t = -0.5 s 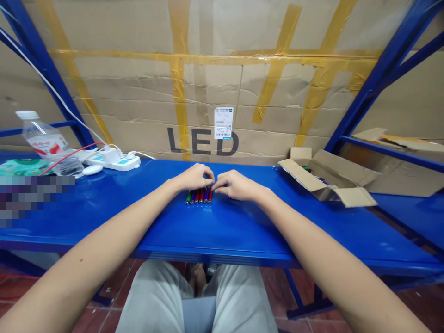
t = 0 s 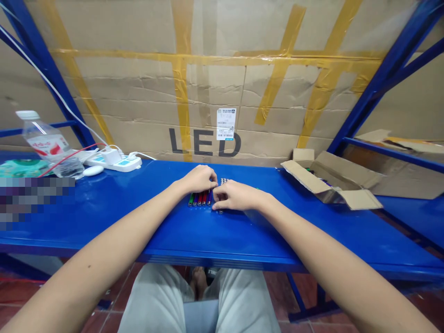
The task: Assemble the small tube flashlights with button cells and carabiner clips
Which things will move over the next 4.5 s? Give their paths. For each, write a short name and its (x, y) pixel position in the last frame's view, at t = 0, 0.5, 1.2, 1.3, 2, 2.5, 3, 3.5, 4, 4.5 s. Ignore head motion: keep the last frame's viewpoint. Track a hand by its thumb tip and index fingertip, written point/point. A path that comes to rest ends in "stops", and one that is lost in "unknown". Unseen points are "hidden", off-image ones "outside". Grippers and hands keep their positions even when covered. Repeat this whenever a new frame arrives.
red tube flashlight: (212, 198) (247, 172) (251, 174) (251, 174) (241, 172) (237, 174) stops
small stack of button cells: (224, 180) (224, 180) (226, 178) (225, 176) (208, 176) (210, 175) (210, 173) (232, 168) (233, 170) hidden
left hand: (215, 184)/(216, 187) (223, 174)/(225, 176) (230, 178)/(227, 178) (227, 177)/(225, 177) (206, 181)/(206, 175) (210, 178)/(211, 175) (211, 174)/(212, 175) (229, 168)/(232, 169) (231, 169)/(234, 172) (238, 171)/(239, 173)
right hand: (215, 208)/(220, 206) (250, 179)/(245, 171) (252, 180)/(248, 172) (251, 180)/(248, 173) (245, 179)/(240, 174) (240, 180)/(235, 175) (237, 180)/(234, 178) (232, 176)/(233, 177) stops

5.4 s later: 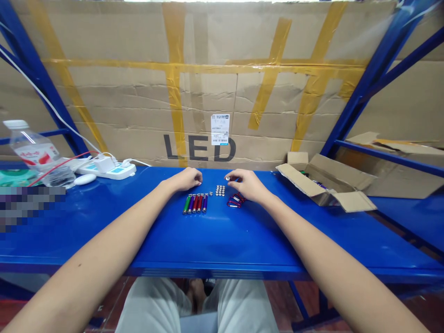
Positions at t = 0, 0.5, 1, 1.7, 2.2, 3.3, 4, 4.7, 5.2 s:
red tube flashlight: (229, 179) (229, 178) (229, 178) (227, 173) (229, 174) (228, 175) (228, 173) (226, 176) (219, 166)
silver flashlight end cap: (210, 193) (210, 193) (212, 192) (223, 171) (225, 174) (225, 174) (225, 170) (225, 167) (216, 157)
left hand: (199, 183)/(201, 185) (224, 178)/(228, 179) (211, 191)/(211, 193) (225, 172)/(225, 175) (226, 172)/(226, 175) (227, 173)/(227, 176) (226, 171)/(226, 173) (227, 187)/(228, 166) (225, 178)/(220, 158)
right hand: (230, 183)/(225, 180) (227, 184)/(224, 183) (228, 183)/(223, 179) (229, 176)/(221, 174) (230, 176)/(231, 178) (226, 178)/(230, 177) (227, 175)/(226, 177) (236, 170)/(235, 174) (234, 206)/(234, 207)

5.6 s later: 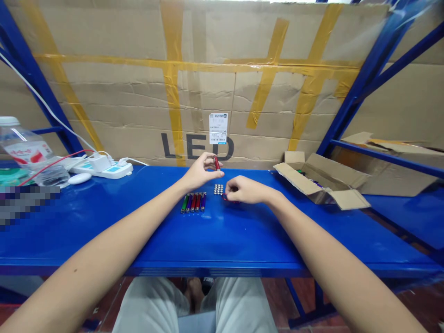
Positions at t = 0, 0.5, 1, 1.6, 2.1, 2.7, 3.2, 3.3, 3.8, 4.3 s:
red tube flashlight: (216, 164) (216, 170) (218, 178) (219, 181) (218, 177) (223, 171) (225, 176) (225, 176) (226, 172) (221, 180)
red carabiner clip: (226, 196) (231, 176) (231, 168) (229, 171) (229, 170) (233, 173) hidden hidden hidden hidden
silver flashlight end cap: (217, 161) (221, 167) (225, 174) (226, 177) (225, 172) hidden hidden hidden hidden hidden
left hand: (224, 174)/(218, 158) (218, 178)/(219, 164) (227, 173)/(222, 176) (228, 176)/(222, 177) (225, 172)/(223, 175) (219, 167)/(216, 170) (227, 167)/(219, 178) (227, 167)/(219, 178) (202, 146)/(219, 163) (199, 147)/(222, 156)
right hand: (230, 198)/(231, 200) (230, 177)/(226, 169) (229, 173)/(226, 168) (228, 171)/(225, 171) (227, 173)/(221, 163) (232, 177)/(227, 172) (224, 180)/(222, 185) (223, 180)/(222, 186) (226, 176)/(225, 181) (223, 183)/(221, 188)

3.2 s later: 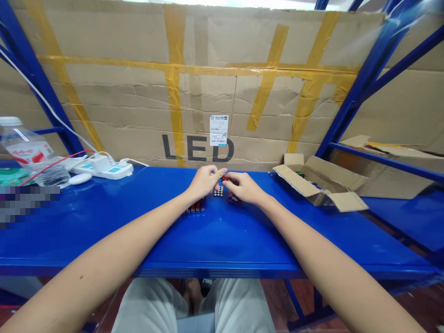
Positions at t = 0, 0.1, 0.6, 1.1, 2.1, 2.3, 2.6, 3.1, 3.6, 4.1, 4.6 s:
left hand: (227, 168)/(219, 179) (228, 168)/(219, 179) (203, 148)/(219, 165) (200, 148)/(222, 158) (187, 144)/(210, 156) (190, 144)/(214, 158) stops
right hand: (224, 182)/(222, 186) (223, 181)/(222, 187) (226, 178)/(225, 182) (223, 184)/(221, 189) (230, 180)/(233, 188) (228, 179)/(233, 188) (228, 178)/(231, 186) (230, 179)/(231, 186) (230, 179)/(233, 187) (233, 175)/(237, 183) (234, 177)/(238, 184)

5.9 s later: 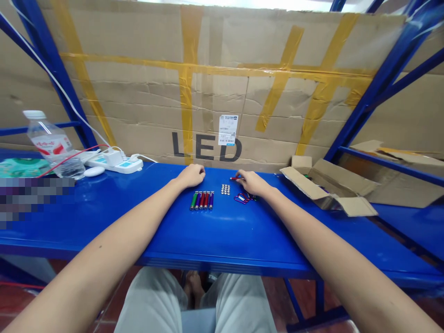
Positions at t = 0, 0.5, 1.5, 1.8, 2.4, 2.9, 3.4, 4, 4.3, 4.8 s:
red tube flashlight: (235, 178) (224, 180) (226, 182) (235, 182) stops
blue tube flashlight: (211, 201) (211, 201) (211, 201) (211, 201) (212, 202) (239, 180) (245, 181) (245, 180) (243, 181) (240, 181)
left hand: (205, 174)/(205, 176) (206, 177)/(205, 179) (206, 178)/(205, 180) (206, 178)/(206, 179) (212, 190)/(212, 191) (220, 186)/(223, 190) (226, 193)/(229, 198) (220, 189)/(226, 195) (222, 188)/(226, 194) (225, 197)/(228, 202)
right hand: (237, 180)/(236, 178) (225, 180)/(227, 181) (229, 180)/(227, 181) (232, 176)/(229, 177) (215, 200)/(211, 205) (243, 190)/(241, 185) (247, 188)/(241, 178) (247, 187)/(240, 180) (246, 188)/(240, 182) (244, 187)/(240, 186)

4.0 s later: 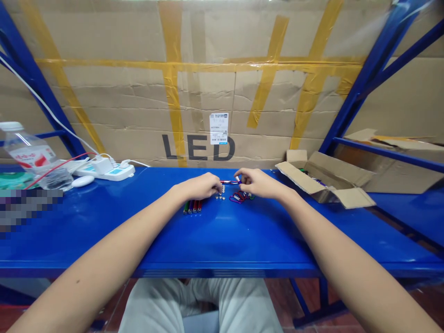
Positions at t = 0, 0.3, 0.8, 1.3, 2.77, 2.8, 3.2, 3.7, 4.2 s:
small stack of button cells: (220, 193) (219, 192) (223, 195) (225, 196) (234, 177) (234, 177) hidden hidden hidden
left hand: (214, 190)/(221, 196) (216, 189)/(221, 195) (219, 198)/(223, 203) (222, 199)/(224, 201) (234, 181)/(235, 181) (234, 182)/(236, 182) (234, 181)/(236, 183) (221, 184)/(226, 185) (220, 190)/(221, 193)

